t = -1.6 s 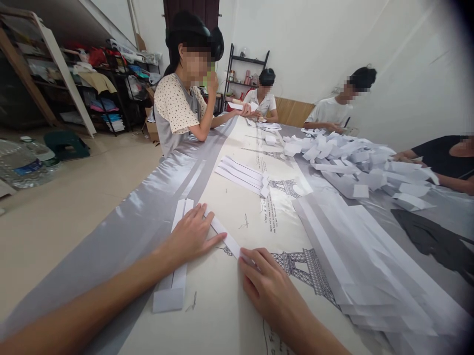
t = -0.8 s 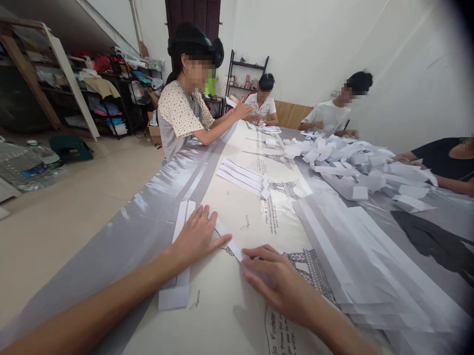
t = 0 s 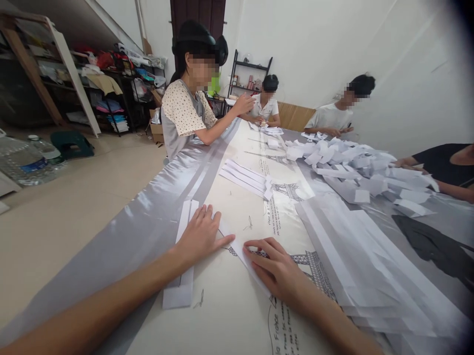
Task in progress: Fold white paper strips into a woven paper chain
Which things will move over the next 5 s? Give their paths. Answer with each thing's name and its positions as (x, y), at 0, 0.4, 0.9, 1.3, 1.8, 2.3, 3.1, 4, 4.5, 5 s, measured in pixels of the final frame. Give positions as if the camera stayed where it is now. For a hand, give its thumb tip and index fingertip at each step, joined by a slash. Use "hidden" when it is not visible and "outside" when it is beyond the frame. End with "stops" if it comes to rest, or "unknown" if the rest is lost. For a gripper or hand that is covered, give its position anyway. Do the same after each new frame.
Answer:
white paper strip with folded edges: (240, 248) (240, 248) (237, 246) (238, 246) (239, 248) (239, 249) (239, 246) (238, 249) (231, 245) (228, 246)
left hand: (232, 236)/(218, 221) (233, 237)/(219, 219) (227, 230)/(213, 214) (227, 229)/(214, 215) (233, 234)/(215, 213) (233, 234)/(213, 212) (233, 234)/(213, 212) (233, 235)/(214, 212) (228, 229)/(213, 215) (221, 223)/(213, 217)
right hand: (257, 262)/(241, 255) (257, 262)/(241, 255) (259, 276)/(249, 261) (263, 276)/(250, 274) (262, 276)/(249, 275) (262, 284)/(248, 275) (249, 257)/(242, 245) (259, 265)/(266, 284) (244, 256)/(233, 252) (244, 262)/(236, 261)

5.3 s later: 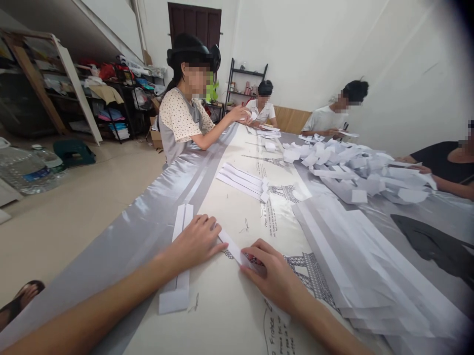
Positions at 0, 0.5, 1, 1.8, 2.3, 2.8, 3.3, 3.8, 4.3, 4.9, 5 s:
white paper strip with folded edges: (233, 248) (238, 253) (234, 245) (225, 243) (218, 253) (213, 257) (227, 257) stops
folded white paper strip with end tab: (177, 271) (177, 271) (177, 271) (177, 271) (177, 271) (177, 271) (203, 259) (203, 260) stops
left hand: (226, 243)/(217, 236) (228, 248)/(229, 250) (219, 240)/(217, 241) (204, 207)/(202, 195) (201, 203)/(201, 198) (201, 205)/(203, 202) (214, 230)/(218, 222) (221, 241)/(222, 221) (220, 236)/(223, 218) stops
right hand: (247, 266)/(242, 258) (257, 261)/(251, 258) (259, 256)/(259, 263) (246, 272)/(238, 260) (253, 292)/(228, 292) (240, 314)/(233, 313) (234, 323)/(230, 323) (236, 311)/(225, 313) (236, 308)/(223, 311) (233, 307)/(229, 315) (233, 307)/(230, 314)

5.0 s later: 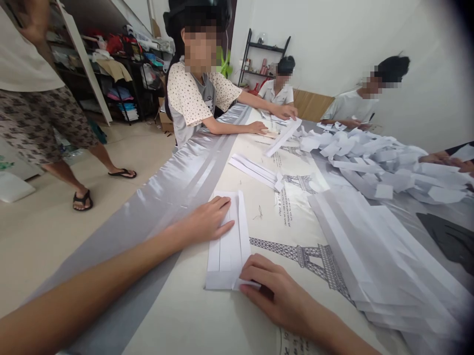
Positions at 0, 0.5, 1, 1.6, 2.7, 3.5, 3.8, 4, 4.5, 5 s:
white paper strip with folded edges: (238, 241) (238, 240) (238, 238) (241, 240) (241, 228) stops
folded white paper strip with end tab: (220, 245) (220, 243) (221, 244) (222, 243) (224, 225) stops
left hand: (233, 222)/(234, 206) (234, 221)/(234, 206) (233, 222)/(233, 208) (234, 221)/(234, 206) (244, 287)/(234, 272) (236, 290)/(234, 273) (241, 287)/(230, 275) (241, 286)/(229, 275) (243, 284)/(236, 271) (248, 288)/(237, 280)
right hand: (247, 288)/(244, 294) (242, 287)/(237, 296) (243, 282)/(238, 274) (254, 298)/(239, 289) (252, 284)/(246, 298) (252, 282)/(264, 293) (254, 281)/(265, 292) (256, 280)/(266, 292) (258, 281)/(265, 291) (261, 281)/(265, 292)

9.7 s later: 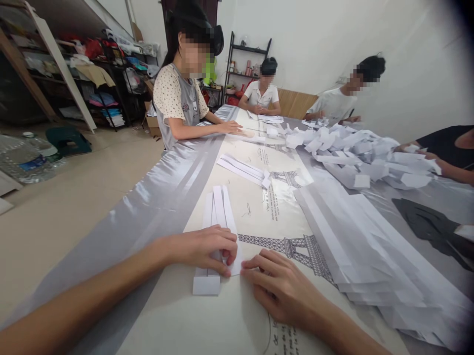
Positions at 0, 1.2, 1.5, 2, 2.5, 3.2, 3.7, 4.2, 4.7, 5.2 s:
white paper strip with folded edges: (225, 223) (233, 174) (233, 175) stops
folded white paper strip with end tab: (209, 224) (199, 241) (198, 242) (203, 242) (214, 239) (219, 238) stops
long creased white paper sheet: hidden hidden hidden (340, 231) (353, 247) (264, 256) (239, 243) (240, 244) (246, 241) (244, 245)
left hand: (233, 278)/(227, 267) (232, 247)/(224, 247) (231, 246)/(223, 247) (231, 244)/(225, 247) (232, 241)/(226, 246) (244, 228)/(239, 240) (237, 221)/(234, 236) (240, 226)/(233, 240) (241, 223)/(241, 239) (237, 220)/(232, 230)
right hand: (257, 280)/(240, 280) (258, 198)/(259, 189) (264, 192)/(262, 184) (320, 218)/(318, 208) (333, 211)/(323, 204) (260, 218)/(252, 213) (246, 231)/(241, 216) (244, 238)/(240, 216) (246, 230)/(234, 221) (245, 234)/(236, 222)

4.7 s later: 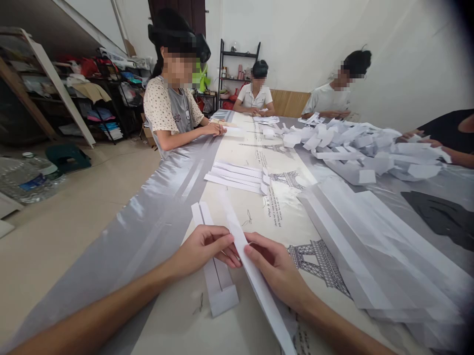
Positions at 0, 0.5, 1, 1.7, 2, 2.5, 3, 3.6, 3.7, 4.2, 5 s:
long creased white paper sheet: (247, 256) (245, 261) (244, 262) (223, 229) (223, 224) (228, 231) (241, 261) (245, 270) (245, 271) (252, 268) (252, 271)
left hand: (239, 237)/(241, 253) (235, 234)/(231, 244) (235, 232)/(228, 250) (206, 206)/(205, 218) (202, 204)/(201, 211) (213, 208)/(208, 214) (214, 213)/(218, 230) (236, 233)/(229, 243) (232, 227)/(222, 244) (221, 212)/(218, 227) (229, 222)/(226, 231)
right hand: (245, 244)/(233, 234) (245, 249)/(235, 235) (240, 254)/(231, 256) (261, 237)/(241, 219) (249, 245)/(238, 230) (251, 247)/(242, 246) (236, 262)/(244, 271) (239, 252)/(241, 268) (239, 253)/(243, 269) (244, 247)/(238, 241) (250, 244)/(243, 237)

